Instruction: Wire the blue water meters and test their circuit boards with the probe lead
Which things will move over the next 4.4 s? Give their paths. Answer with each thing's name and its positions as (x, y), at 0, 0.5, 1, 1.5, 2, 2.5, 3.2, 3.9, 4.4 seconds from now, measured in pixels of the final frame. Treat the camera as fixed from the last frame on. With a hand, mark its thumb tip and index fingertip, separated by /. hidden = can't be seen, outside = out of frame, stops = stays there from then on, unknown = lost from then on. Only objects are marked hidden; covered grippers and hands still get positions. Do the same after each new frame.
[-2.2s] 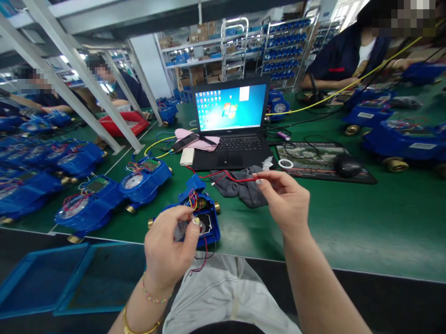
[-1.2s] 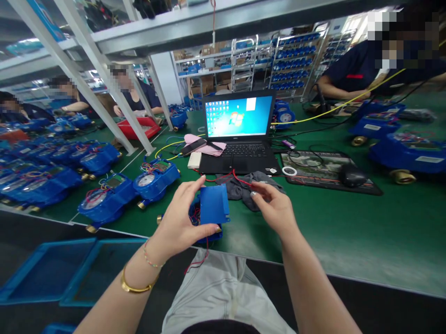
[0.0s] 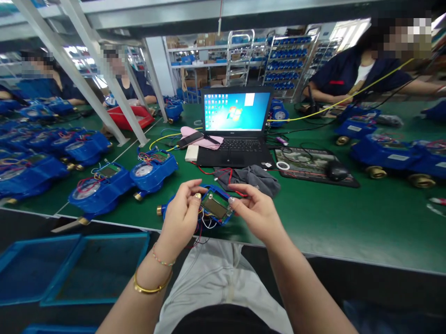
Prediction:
blue water meter: (195, 212) (195, 212) (195, 212) (195, 212) (195, 212) (196, 195) (201, 200) (198, 202) (195, 203)
LCD circuit board in blue holder: (216, 206) (218, 208) (209, 220) (211, 219) (212, 215) (208, 196) (211, 199) stops
left hand: (199, 194)/(201, 183) (201, 204)/(201, 187) (187, 218)/(195, 206) (194, 205)/(198, 196) (197, 206)/(204, 201) (194, 186)/(198, 186) (200, 198)/(203, 205) (196, 211)/(201, 203) (188, 227)/(202, 227)
right hand: (229, 200)/(227, 189) (229, 209)/(226, 198) (220, 229)/(221, 210) (225, 223)/(227, 225) (225, 219)/(226, 218) (214, 196)/(210, 193) (220, 202)/(223, 199) stops

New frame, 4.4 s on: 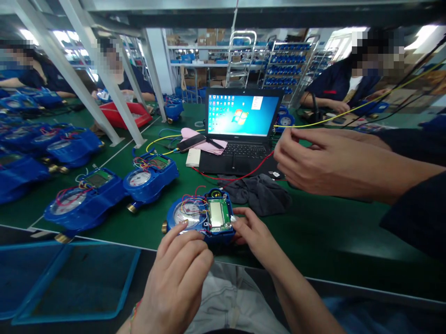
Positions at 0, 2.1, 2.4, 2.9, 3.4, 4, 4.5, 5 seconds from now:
blue water meter: (200, 219) (199, 216) (199, 216) (199, 216) (199, 216) (199, 216) (209, 220) (204, 222)
red probe lead: (265, 160) (283, 196) (292, 209) (302, 216) (297, 213) (289, 217) (277, 207) (240, 183)
left hand: (197, 260)/(214, 261) (250, 271)/(261, 274) (293, 257)/(283, 252) (286, 247)/(283, 259) (276, 250)/(285, 259) (268, 248)/(269, 265) (213, 230)/(223, 223) (199, 227)/(205, 205)
right hand: (230, 218)/(230, 214) (285, 203)/(274, 204) (289, 221)/(278, 217) (280, 235)/(282, 227) (284, 228)/(282, 224) (278, 236)/(274, 229) (272, 225)/(269, 217) (233, 209)/(235, 204)

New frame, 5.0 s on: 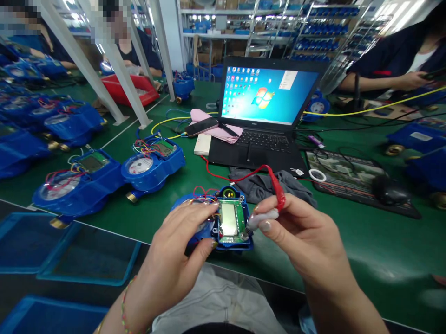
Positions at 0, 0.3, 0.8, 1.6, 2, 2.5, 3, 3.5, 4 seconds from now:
blue water meter: (211, 223) (213, 224) (213, 223) (214, 228) (215, 229) (215, 223) (211, 220) (216, 214) (217, 204)
LCD circuit board in blue holder: (232, 221) (231, 220) (232, 222) (231, 220) (231, 218) (233, 221) (228, 213) (231, 203) (232, 192)
red probe lead: (278, 192) (264, 186) (265, 191) (238, 195) (234, 195) (284, 191) (281, 210) (283, 215) (287, 218)
left hand: (206, 235)/(216, 209) (210, 238)/(214, 204) (188, 218)/(195, 223) (235, 251)/(219, 204) (233, 247)/(220, 205) (217, 238)/(221, 203) (222, 236)/(223, 224) (212, 230)/(230, 223) (225, 208)/(229, 202)
right hand: (255, 221)/(257, 213) (246, 217)/(246, 212) (245, 220)/(243, 216) (235, 227)/(231, 232) (232, 226)/(229, 231) (282, 206)/(279, 206) (258, 221)/(258, 219) (256, 224)/(255, 221) (261, 226)/(256, 222)

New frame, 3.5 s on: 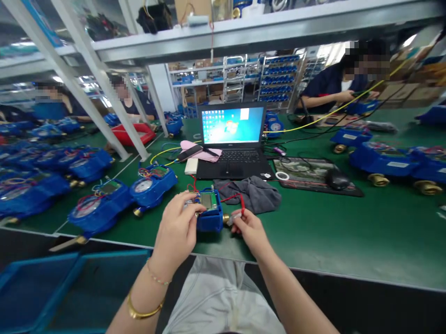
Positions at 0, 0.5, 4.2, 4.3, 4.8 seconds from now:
LCD circuit board in blue holder: (208, 200) (210, 194) (209, 210) stops
red lighter: outside outside (296, 225) (265, 234) (221, 232)
left hand: (193, 215)/(205, 210) (202, 202)/(205, 198) (206, 229)/(204, 198) (203, 225)/(203, 198) (198, 213)/(203, 198)
right hand: (230, 215)/(232, 216) (233, 216)/(233, 215) (299, 230)/(294, 222) (267, 242)/(266, 233) (220, 233)/(229, 232)

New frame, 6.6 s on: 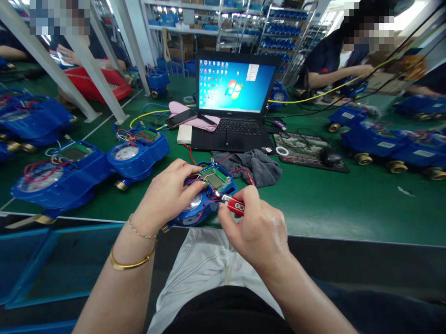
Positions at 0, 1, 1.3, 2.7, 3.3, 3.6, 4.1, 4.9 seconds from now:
blue water meter: (201, 198) (212, 191) (213, 192) (206, 188) (207, 196) (207, 195) (210, 197) (209, 199)
LCD circuit board in blue holder: (215, 178) (223, 185) (225, 186) (218, 182) (222, 186) (222, 187) (223, 190) (222, 193)
red probe lead: (249, 177) (249, 177) (249, 177) (249, 177) (249, 177) (249, 177) (247, 182) (231, 165)
red lighter: (236, 206) (250, 201) (250, 203) (279, 179) (302, 182) stops
left hand: (205, 181)/(203, 172) (225, 196)/(218, 174) (226, 195)/(220, 174) (218, 198)/(215, 176) (208, 208)/(217, 201) (209, 208)/(215, 201) (214, 209)/(218, 207) (216, 210)/(216, 194)
right hand: (228, 203)/(236, 204) (242, 199)/(233, 180) (245, 201)/(235, 181) (277, 178)/(275, 174) (232, 203)/(228, 201) (228, 205)/(222, 210) (245, 192)/(248, 196) (231, 192)/(226, 186)

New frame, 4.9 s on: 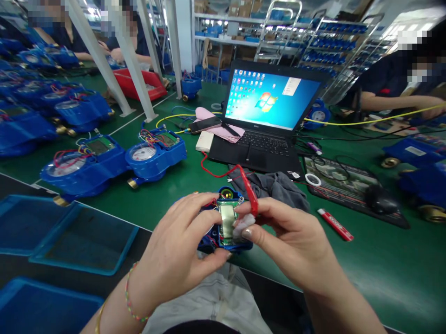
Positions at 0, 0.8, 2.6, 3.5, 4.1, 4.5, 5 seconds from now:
blue water meter: (215, 226) (210, 222) (206, 219) (205, 229) (209, 226) stops
LCD circuit board in blue holder: (231, 223) (228, 214) (228, 215) (227, 218) (228, 215) stops
red probe lead: (249, 194) (234, 195) hidden (230, 211) (232, 207) stops
left hand: (221, 242)/(224, 224) (223, 238)/(219, 214) (222, 247)/(214, 216) (226, 250)/(218, 220) (226, 244)/(220, 219) (222, 242)/(219, 217) (217, 244)/(220, 218)
right hand: (242, 228)/(237, 222) (233, 226)/(228, 224) unknown

